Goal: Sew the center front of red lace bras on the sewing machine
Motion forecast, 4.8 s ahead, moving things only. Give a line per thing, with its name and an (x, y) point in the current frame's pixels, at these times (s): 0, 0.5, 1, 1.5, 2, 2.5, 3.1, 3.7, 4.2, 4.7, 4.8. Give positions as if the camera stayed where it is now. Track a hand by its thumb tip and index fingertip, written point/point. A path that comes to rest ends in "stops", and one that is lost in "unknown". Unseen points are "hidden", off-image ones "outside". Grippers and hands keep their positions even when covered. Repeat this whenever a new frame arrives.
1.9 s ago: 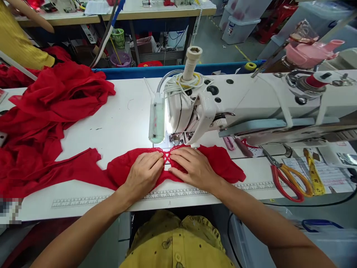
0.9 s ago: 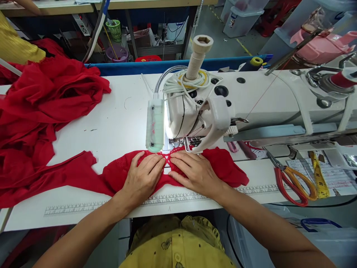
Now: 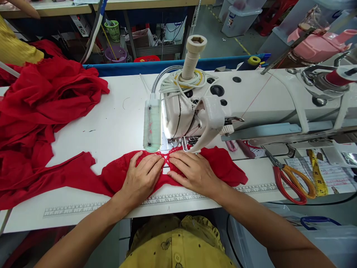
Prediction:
left hand: (158, 168)/(165, 160) (158, 167)/(166, 160) (158, 167)/(166, 160) (158, 167)/(166, 160) (158, 167)/(166, 160) (159, 168)/(166, 161) (163, 184)/(163, 161) (163, 184)/(161, 161) (162, 183)/(160, 163) (158, 159)/(155, 148) (160, 159)/(156, 147)
right hand: (170, 170)/(169, 160) (170, 171)/(169, 160) (170, 171)/(169, 160) (170, 171)/(169, 160) (170, 171)/(169, 160) (170, 172)/(169, 161) (173, 184)/(168, 162) (174, 184)/(169, 162) (174, 183)/(170, 162) (192, 154)/(186, 146) (191, 152)/(188, 144)

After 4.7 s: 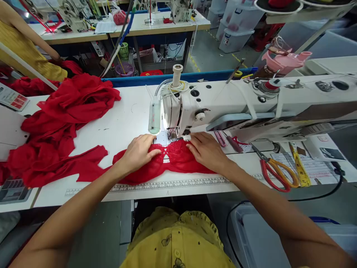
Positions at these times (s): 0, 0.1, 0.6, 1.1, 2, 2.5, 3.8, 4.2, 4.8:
red lace bra: (166, 159) (166, 159) (167, 164) (166, 170) (165, 172) stops
left hand: (159, 150)/(157, 141) (161, 151)/(158, 141) (167, 156)/(165, 159) (166, 160)/(166, 159) (164, 163)/(161, 165) (166, 164)/(167, 162) (166, 162)/(163, 164) stops
right hand: (188, 146)/(183, 140) (187, 145)/(184, 139) (188, 155)/(182, 150) (170, 160)/(172, 164) (170, 162)/(169, 167) (170, 164)/(171, 168) (172, 160)/(167, 162) (175, 161)/(174, 166) (175, 161)/(173, 167)

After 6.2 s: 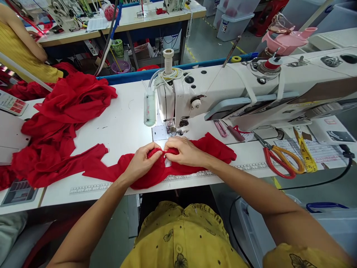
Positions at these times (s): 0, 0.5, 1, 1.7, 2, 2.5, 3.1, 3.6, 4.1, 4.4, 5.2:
red lace bra: (165, 165) (162, 150) (141, 174) (123, 186) (129, 184) (134, 181) (134, 182) (125, 185) (144, 160) (144, 157) (135, 153)
left hand: (162, 151)/(162, 155) (146, 144)/(148, 146) (130, 155)/(130, 156) (127, 179)/(125, 177) (131, 173)/(134, 170) (140, 168)/(141, 167) (140, 162)/(143, 160) (115, 160)/(119, 159) (162, 137)/(164, 139) (165, 137)/(164, 133) (163, 147)/(170, 144)
right hand: (169, 153)/(169, 156) (173, 157)/(178, 156) (149, 153)/(131, 154) (134, 168)/(132, 174) (138, 169)/(139, 170) (144, 162)/(146, 165) (146, 160)/(145, 163) (129, 161)/(131, 165) (168, 149)/(172, 153) (177, 140)/(171, 139) (177, 144)/(169, 137)

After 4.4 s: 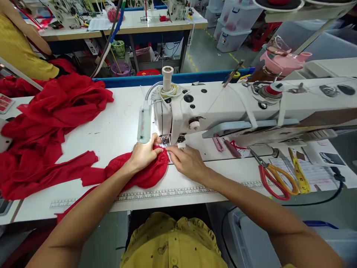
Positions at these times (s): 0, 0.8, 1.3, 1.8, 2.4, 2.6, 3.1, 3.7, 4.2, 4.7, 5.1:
red lace bra: (137, 170) (126, 166) (126, 161) (125, 158) (125, 158) (125, 159) (125, 159) (124, 158) stops
left hand: (160, 148)/(159, 144) (157, 160)/(164, 157) (157, 154)/(165, 150) (157, 152)/(165, 148) (158, 151)/(163, 149) (159, 152)/(163, 149) (159, 152)/(164, 150) (158, 151)/(162, 148) (160, 151)/(163, 149) (159, 148)/(162, 147) (158, 148)/(162, 146)
right hand: (172, 153)/(166, 151) (172, 157)/(164, 149) (172, 156)/(164, 149) (173, 155)/(163, 147) (177, 148)/(175, 153) (184, 142)/(179, 150) (172, 153)/(167, 153) (173, 154)/(163, 150) (174, 153)/(169, 154) (175, 153)/(166, 150) (176, 149)/(173, 154)

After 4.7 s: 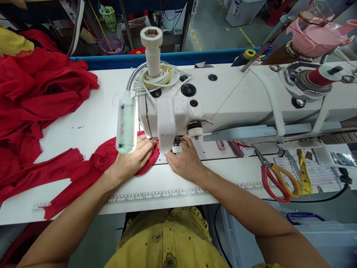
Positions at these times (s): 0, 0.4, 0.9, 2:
red lace bra: (110, 158) (108, 158) (107, 172) (139, 209)
left hand: (152, 147)/(155, 146) (150, 147)/(155, 143) (151, 181)/(143, 179) (165, 206)/(175, 192)
right hand: (170, 151)/(161, 148) (171, 148)/(168, 153) (172, 149)/(164, 148) (177, 200)/(171, 196)

